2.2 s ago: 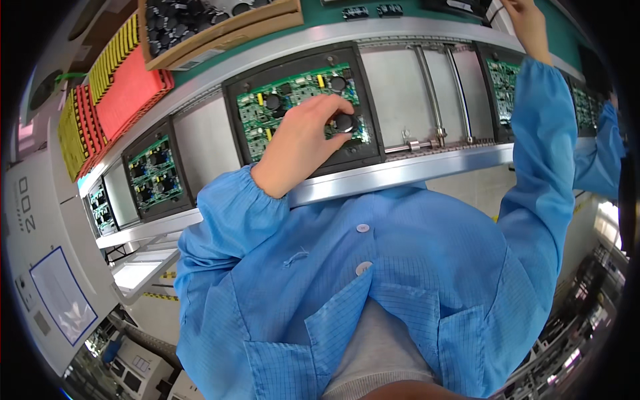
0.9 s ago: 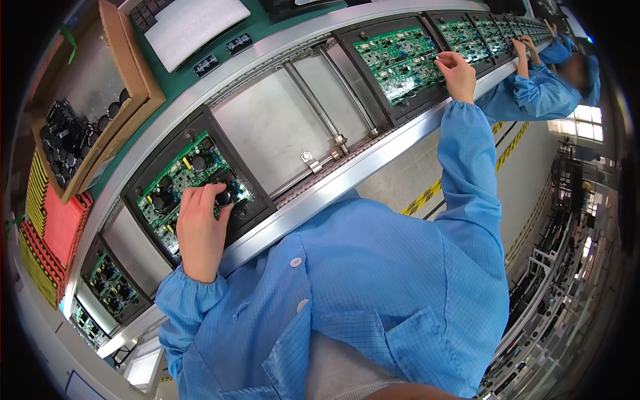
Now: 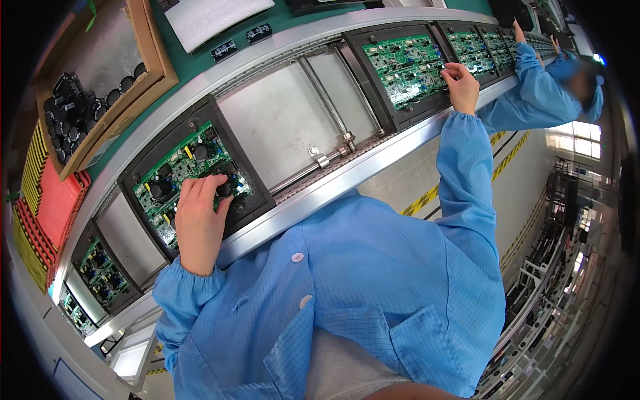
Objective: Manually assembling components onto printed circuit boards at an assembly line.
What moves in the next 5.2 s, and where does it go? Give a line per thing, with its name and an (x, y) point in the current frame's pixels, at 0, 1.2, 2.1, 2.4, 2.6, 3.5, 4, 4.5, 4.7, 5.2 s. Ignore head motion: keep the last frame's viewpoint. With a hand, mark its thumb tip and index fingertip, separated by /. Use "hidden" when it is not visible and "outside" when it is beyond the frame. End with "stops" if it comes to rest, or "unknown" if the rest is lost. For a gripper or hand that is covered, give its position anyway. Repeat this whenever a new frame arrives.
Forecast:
small black rectangular component: hidden hidden hidden hidden hidden (393, 39) (401, 49) (412, 63) (411, 70) hidden
small black rectangular component: hidden hidden hidden hidden hidden (422, 37) (423, 37) (421, 37) (434, 39) (434, 65)
left hand: (226, 199)/(221, 180) outside outside outside outside (386, 43)/(390, 36) (383, 44)/(386, 37) (403, 62)/(408, 59) (401, 70)/(410, 68) (398, 75)/(399, 74)
right hand: (444, 71)/(447, 65) outside outside outside outside (423, 39)/(420, 29) (425, 39)/(422, 30) (425, 39)/(420, 31) (435, 44)/(433, 32) (439, 69)/(436, 60)

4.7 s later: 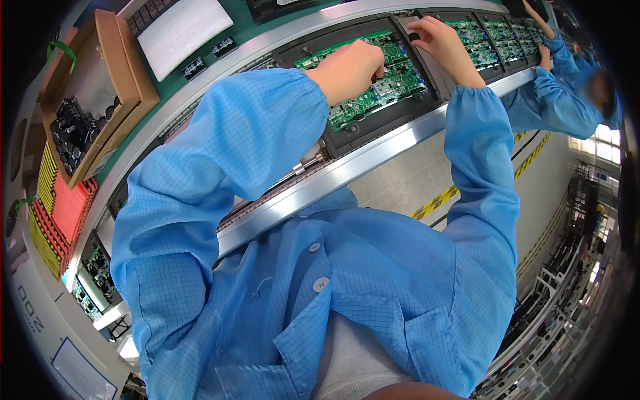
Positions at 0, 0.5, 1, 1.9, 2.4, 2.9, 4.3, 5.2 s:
small black rectangular component: (375, 77) hidden hidden hidden hidden hidden (334, 83) (334, 83)
small black rectangular component: (414, 37) (414, 67) hidden hidden hidden hidden hidden hidden
yellow box capacitor: hidden hidden hidden hidden hidden hidden (300, 62) (310, 73)
yellow box capacitor: hidden hidden hidden hidden hidden hidden (288, 65) (304, 87)
left hand: (366, 78)/(378, 74) (364, 84)/(366, 82) (261, 121)/(259, 112) (58, 183)/(51, 182) (60, 179)/(55, 178) (57, 189)/(53, 181) (299, 70)/(297, 54) (307, 82)/(308, 70)
right hand: (416, 42)/(412, 28) (420, 71)/(415, 61) (425, 52)/(422, 49) (62, 183)/(57, 177) (61, 176)/(57, 171) (63, 169)/(59, 169) (373, 53)/(367, 39) (366, 55)/(363, 43)

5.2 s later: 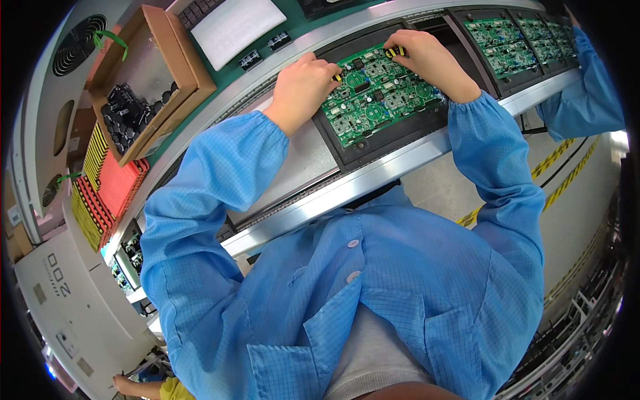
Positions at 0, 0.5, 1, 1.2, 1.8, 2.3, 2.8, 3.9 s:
yellow box capacitor: (330, 91) (339, 102) (353, 108) stops
yellow box capacitor: (401, 51) (396, 49) (408, 50) (422, 65) (410, 80) (411, 82) hidden hidden
black cylindrical capacitor: hidden hidden hidden hidden hidden hidden (181, 73) (217, 33)
left hand: (336, 85)/(336, 74) (346, 112)/(347, 100) (352, 116)/(358, 104) (353, 116)/(359, 105) (301, 117)/(311, 108) (186, 138)/(189, 130) (169, 85)/(171, 76) (184, 84)/(179, 64)
right hand: (394, 56)/(389, 44) (389, 55)/(384, 43) (405, 54)/(400, 47) (423, 70)/(412, 59) (416, 86)/(407, 72) (422, 87)/(412, 70) (183, 73)/(176, 62) (229, 42)/(205, 33)

